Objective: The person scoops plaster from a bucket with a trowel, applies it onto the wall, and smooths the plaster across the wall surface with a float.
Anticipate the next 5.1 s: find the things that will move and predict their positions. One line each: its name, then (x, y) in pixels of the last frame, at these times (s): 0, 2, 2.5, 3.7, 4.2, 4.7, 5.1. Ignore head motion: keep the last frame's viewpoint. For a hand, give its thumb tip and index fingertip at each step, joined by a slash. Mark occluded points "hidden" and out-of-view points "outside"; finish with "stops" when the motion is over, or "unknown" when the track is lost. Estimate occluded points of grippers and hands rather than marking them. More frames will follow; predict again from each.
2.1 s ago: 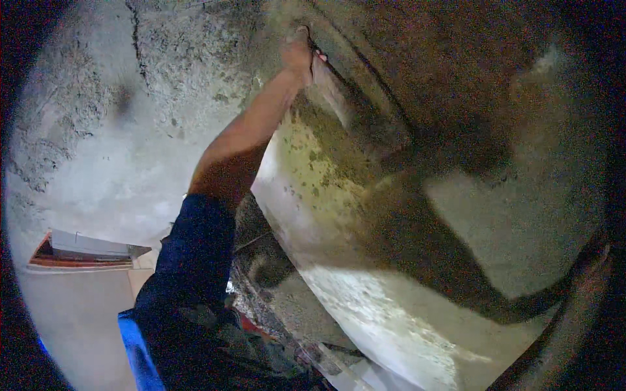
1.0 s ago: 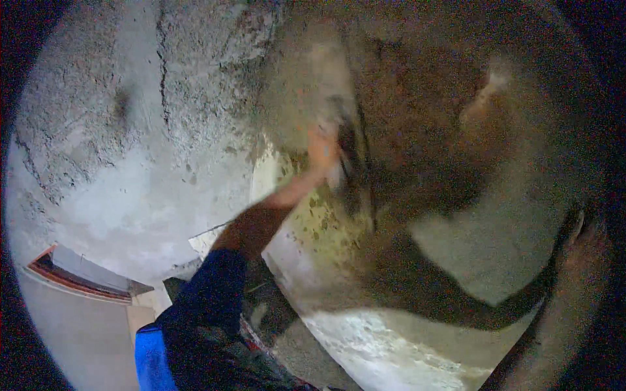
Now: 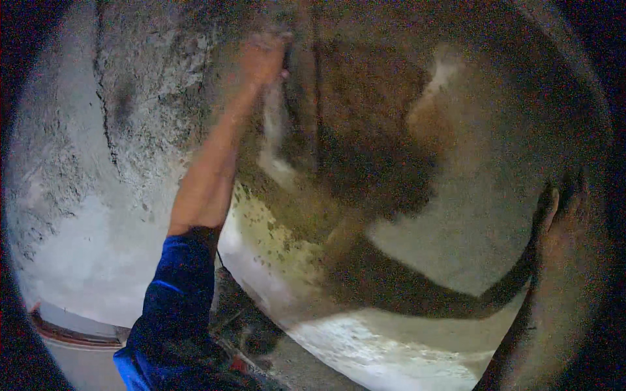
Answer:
long rectangular plastering float: (280, 83) (264, 215) (273, 337) outside outside outside outside
left hand: (288, 35)/(281, 40) (265, 215)/(253, 204) (268, 330)/(265, 326) outside outside outside outside
right hand: (560, 192)/(581, 176) (560, 187)/(572, 170) (547, 179)/(560, 163) outside (307, 387)/(305, 380) outside outside

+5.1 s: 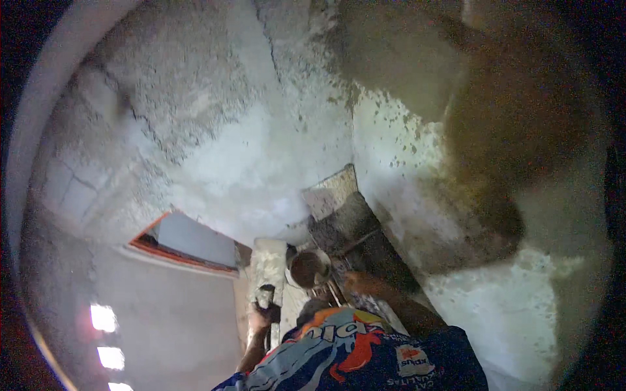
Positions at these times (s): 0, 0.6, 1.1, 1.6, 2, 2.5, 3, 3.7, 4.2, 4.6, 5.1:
long rectangular plastering float: (267, 288) (388, 245) (396, 331) (365, 338) (366, 323) (366, 323) hidden hidden hidden hidden hidden
pointed trowel with wooden handle: (310, 273) (310, 273) (310, 273) (310, 273) (310, 273) (314, 272) (311, 260) (310, 277) (313, 274) (295, 224) (377, 181)
left hand: (274, 308)/(261, 301) (375, 284)/(373, 268) (311, 321)/(311, 309) (303, 317)/(306, 306) (314, 314)/(311, 303) (317, 314)/(310, 307) (318, 310)/(309, 305) (318, 314)/(309, 308) (321, 315)/(314, 309) (300, 306)/(297, 303) (275, 308)/(276, 306)
right hand: (344, 286)/(344, 278) (369, 288)/(374, 281) (381, 345)/(386, 349) (345, 354)/(349, 356) (339, 309)/(344, 306) (311, 283)/(313, 277) (314, 270)/(315, 263) (320, 288)/(324, 283) (338, 276)/(340, 274) (316, 231)/(321, 227) (368, 178)/(369, 184)

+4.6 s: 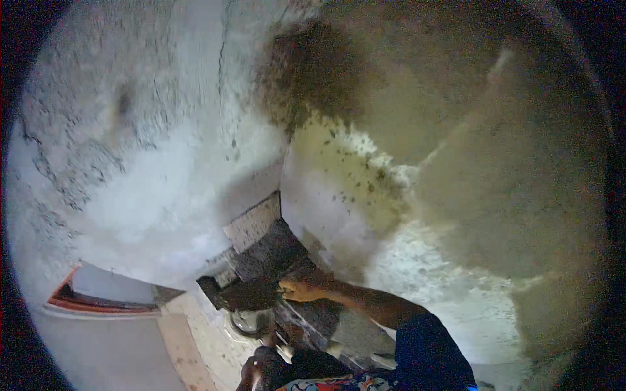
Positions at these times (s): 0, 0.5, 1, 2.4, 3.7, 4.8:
pointed trowel with wooden handle: (259, 294) (358, 235) (286, 330) (243, 293) (266, 301) (219, 259)
left hand: (264, 361)/(258, 357) (238, 370)/(238, 367) (293, 375)/(282, 372) (267, 369)/(259, 366) (298, 379)/(280, 375) (261, 358)/(249, 354)
right hand: (286, 297)/(289, 290) (344, 230)/(342, 236) (305, 339)/(309, 331) (277, 297)/(275, 287) (274, 307)/(273, 301) (274, 265)/(276, 254)

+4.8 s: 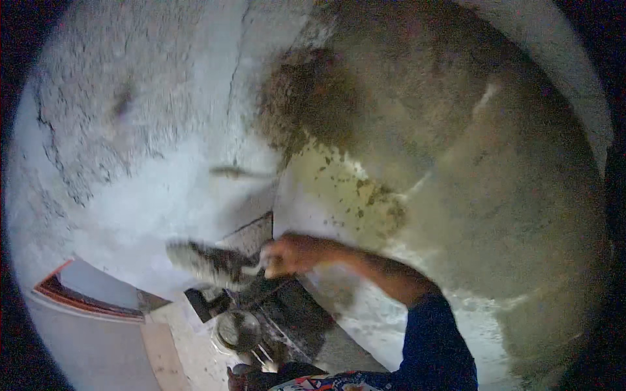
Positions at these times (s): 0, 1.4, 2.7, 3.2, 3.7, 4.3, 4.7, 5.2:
pointed trowel with wooden handle: (220, 265) (244, 317) (339, 95) (359, 350) (335, 328) (219, 349) (209, 341) (222, 308)
left hand: (245, 371)/(232, 366) (274, 390)/(260, 385) (217, 363)/(209, 363) (220, 366)/(212, 364) (260, 378)/(258, 369) (266, 387)/(247, 382) outside (257, 373)/(249, 373)
right hand: (271, 275)/(272, 266) (249, 318)/(249, 317) (375, 133)/(376, 130) (375, 328)/(378, 329) (346, 349)/(349, 348) (230, 356)/(233, 358) (224, 355)/(225, 351) (229, 332)/(231, 328)

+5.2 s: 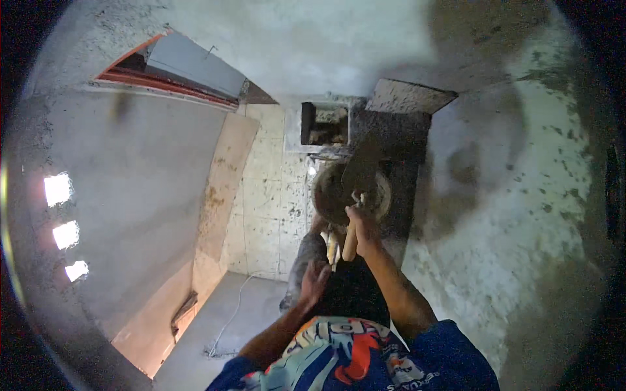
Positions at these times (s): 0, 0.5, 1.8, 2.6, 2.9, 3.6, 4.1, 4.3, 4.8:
pointed trowel with wooden handle: (360, 176) (559, 215) (533, 251) (478, 250) (419, 244) hidden (426, 232) (414, 247) (527, 253)
plaster bucket with yellow wire handle: (351, 194) (394, 230) (378, 191) (396, 203) (396, 214) (373, 195) (399, 207) (400, 213) (382, 203)
left hand: (332, 269)/(320, 257) (387, 292)/(359, 257) (353, 230)/(345, 226) (370, 243)/(357, 232) (374, 257)/(359, 248) (353, 236)/(348, 224) (384, 252)/(371, 240) (377, 260)/(365, 250) (370, 236)/(368, 221)
right hand: (348, 213)/(350, 205) (502, 295)/(470, 261) (533, 300)/(537, 282) (490, 286)/(499, 268) (430, 269)/(434, 256) unknown

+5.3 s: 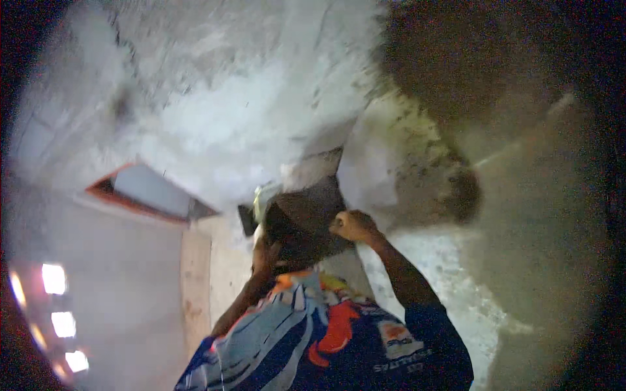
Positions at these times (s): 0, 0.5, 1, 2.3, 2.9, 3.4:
pointed trowel with wooden handle: (311, 215) (319, 240) (427, 87) (408, 67) (345, 223) (327, 222)
plaster bucket with yellow wire handle: (296, 227) (300, 232) (299, 229) (296, 232) (319, 231) (306, 227)
left hand: (277, 244)/(271, 238) (283, 248)/(275, 246) (276, 237)/(275, 235) (279, 246)/(275, 243) (297, 246)/(287, 244) (283, 242)/(276, 238)
right hand: (332, 227)/(340, 227) (340, 255)/(344, 250) (437, 114)/(433, 116) (420, 113)/(410, 106) (361, 236)/(368, 235) (345, 236)/(354, 233)

